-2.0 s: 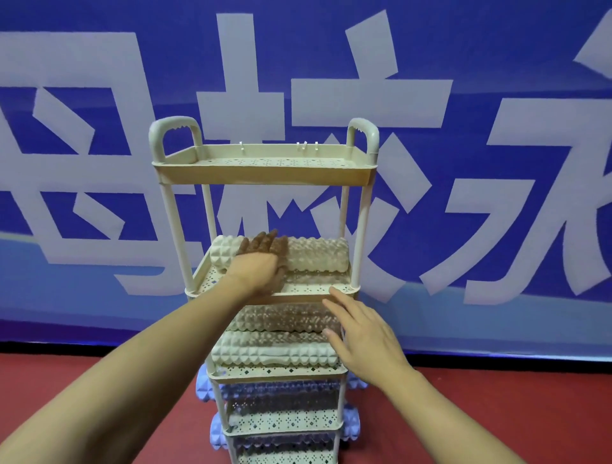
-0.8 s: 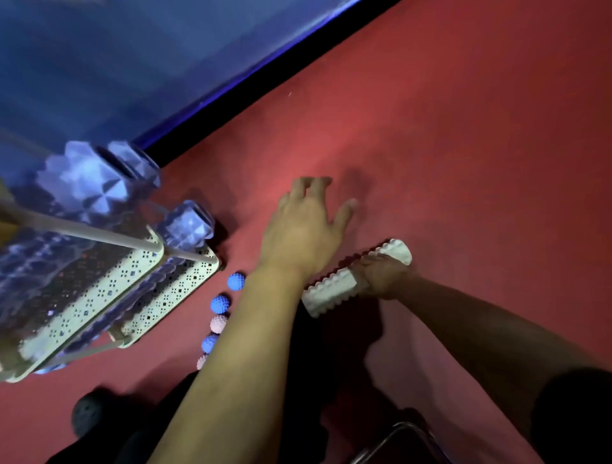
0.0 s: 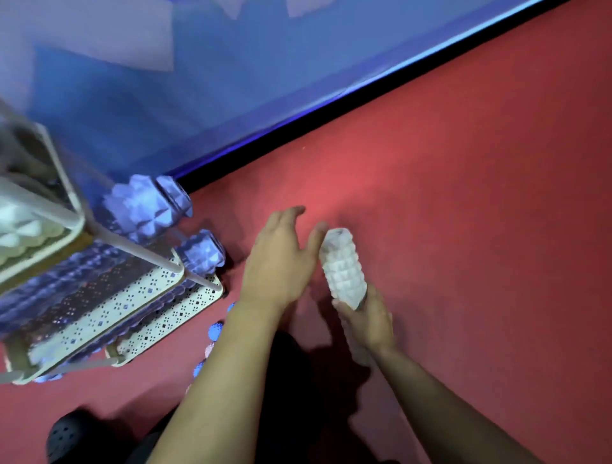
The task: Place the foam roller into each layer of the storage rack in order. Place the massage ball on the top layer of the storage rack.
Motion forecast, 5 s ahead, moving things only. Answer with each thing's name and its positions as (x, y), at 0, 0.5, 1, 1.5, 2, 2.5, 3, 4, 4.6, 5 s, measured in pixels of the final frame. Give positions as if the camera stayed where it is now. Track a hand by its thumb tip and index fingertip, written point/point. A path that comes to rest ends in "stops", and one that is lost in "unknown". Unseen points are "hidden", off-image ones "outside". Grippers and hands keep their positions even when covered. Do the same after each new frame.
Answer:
white foam roller: (350, 292) (73, 254) hidden hidden hidden hidden hidden hidden hidden hidden
left hand: (326, 223)/(306, 207) outside unknown
right hand: (333, 303)/(351, 287) (124, 222)/(189, 156) unknown

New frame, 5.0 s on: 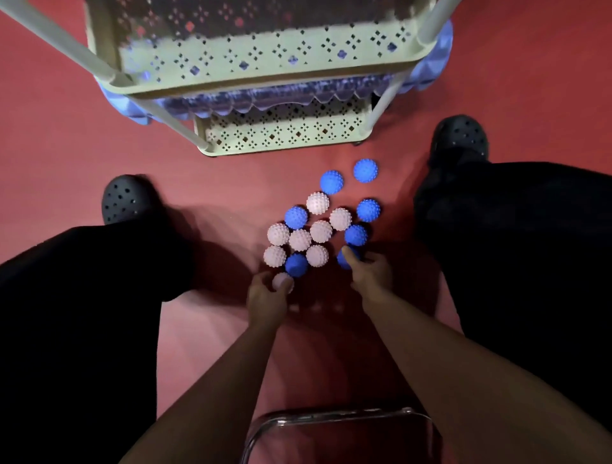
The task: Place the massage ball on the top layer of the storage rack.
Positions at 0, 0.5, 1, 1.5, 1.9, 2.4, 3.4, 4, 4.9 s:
pink spiky massage ball: (282, 282) (279, 297) (289, 300) (295, 300) (284, 323) hidden hidden hidden hidden
blue spiky massage ball: (347, 257) (344, 273) (330, 286) (338, 291) (356, 300) hidden hidden hidden hidden
blue spiky massage ball: (296, 265) (296, 265) (296, 263) (300, 271) (286, 276) hidden hidden hidden hidden
left hand: (291, 281)/(274, 279) (286, 292)/(274, 282) (296, 260)/(300, 283) (305, 273)/(307, 281) (292, 298)/(308, 283) unknown
right hand: (338, 248)/(352, 256) (339, 268)/(345, 265) (314, 256)/(323, 256) (323, 262)/(327, 268) (341, 275)/(325, 253) unknown

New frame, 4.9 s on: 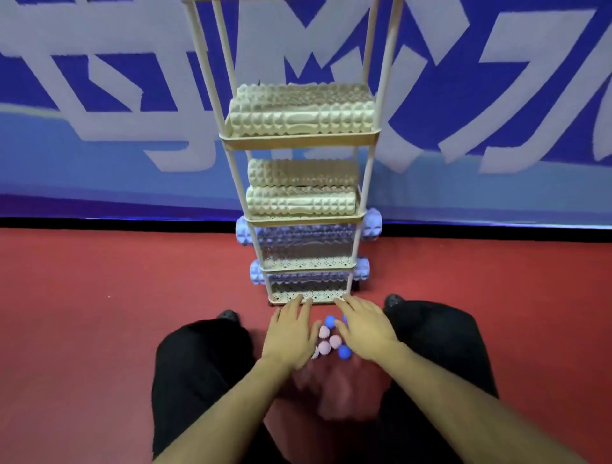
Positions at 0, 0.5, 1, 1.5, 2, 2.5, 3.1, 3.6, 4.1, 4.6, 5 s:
pink spiky massage ball: (296, 363) (296, 363) (296, 363) (294, 364) hidden hidden (309, 330) (293, 251) (255, 32) hidden hidden
pink spiky massage ball: (324, 347) (324, 347) (324, 347) (323, 348) hidden hidden (343, 337) (327, 245) (334, 13) hidden hidden
blue spiky massage ball: (310, 340) (310, 340) (310, 340) (310, 340) (310, 340) (310, 339) (314, 310) (290, 228) outside outside hidden
blue spiky massage ball: (344, 352) (344, 352) (344, 352) (344, 352) (344, 352) (346, 351) (341, 318) (328, 221) outside outside outside
left hand: (318, 321)/(309, 298) (316, 367)/(304, 356) (302, 355)/(288, 354) (301, 360)/(291, 351) (313, 337)/(303, 331) (316, 338)/(307, 333) (319, 308)/(315, 314) (288, 221)/(307, 232) outside outside outside
right hand: (335, 320)/(337, 303) (332, 364)/(336, 347) (323, 358)/(325, 339) (320, 351)/(321, 337) (346, 356)/(348, 343) (341, 353)/(354, 350) (339, 315)/(342, 310) (335, 219)/(325, 217) outside outside outside

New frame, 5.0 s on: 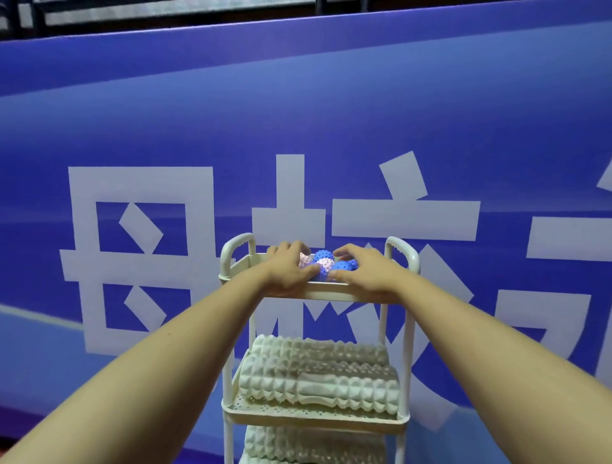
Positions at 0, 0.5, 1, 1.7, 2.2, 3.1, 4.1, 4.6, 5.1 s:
left hand: (318, 266)/(309, 253) (318, 263)/(311, 259) (317, 254)/(308, 246) outside outside outside outside outside outside
right hand: (330, 272)/(334, 254) (333, 264)/(345, 262) (338, 259)/(347, 251) outside outside outside outside outside outside

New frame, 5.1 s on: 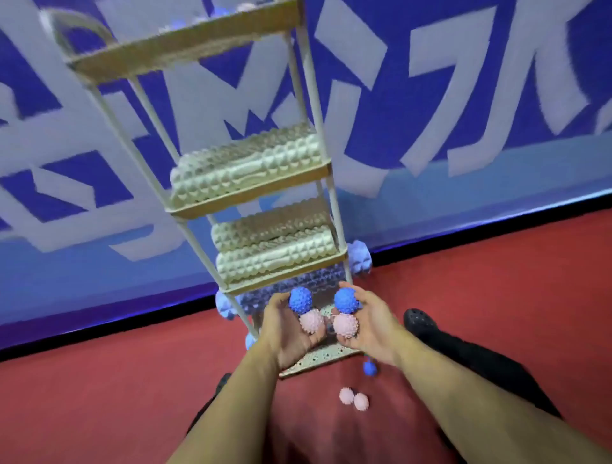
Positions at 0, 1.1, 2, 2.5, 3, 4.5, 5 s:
blue spiky massage ball: (301, 299) (144, 28) (157, 45) stops
blue spiky massage ball: (346, 300) (231, 22) (231, 27) stops
pink spiky massage ball: (361, 402) (361, 402) (361, 402) (361, 402) (361, 402) (360, 402) (378, 385)
left hand: (298, 293)/(316, 297) (160, 35)/(152, 34) (152, 8)/outside (260, 288)/(249, 270) (329, 419)/(318, 391) (346, 404)/(341, 382) (347, 390)/(338, 382)
right hand: (350, 294)/(338, 286) (218, 20)/(225, 22) (210, 5)/outside (283, 266)/(281, 237) (363, 419)/(363, 392) (356, 408)/(358, 393) (379, 379)/(378, 362)

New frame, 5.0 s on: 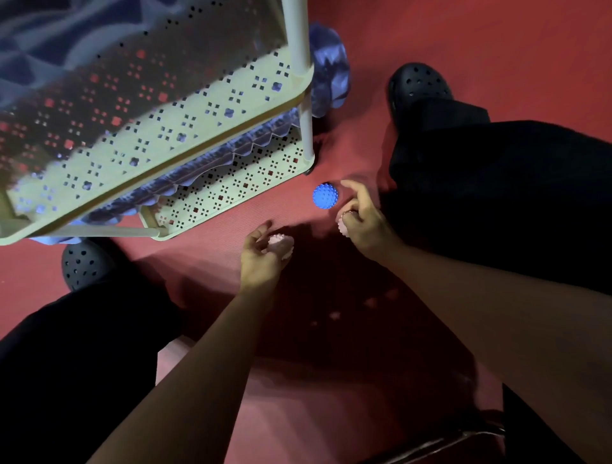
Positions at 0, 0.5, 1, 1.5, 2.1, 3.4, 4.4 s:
pink spiky massage ball: (280, 246) (276, 240) (261, 240) hidden hidden hidden hidden
pink spiky massage ball: (344, 224) (339, 232) (332, 244) hidden hidden hidden hidden
left hand: (291, 240)/(273, 225) (283, 235)/(277, 232) (270, 230)/(262, 220) unknown
right hand: (348, 217)/(343, 184) (315, 205)/(323, 181) (317, 193)/(303, 214) unknown

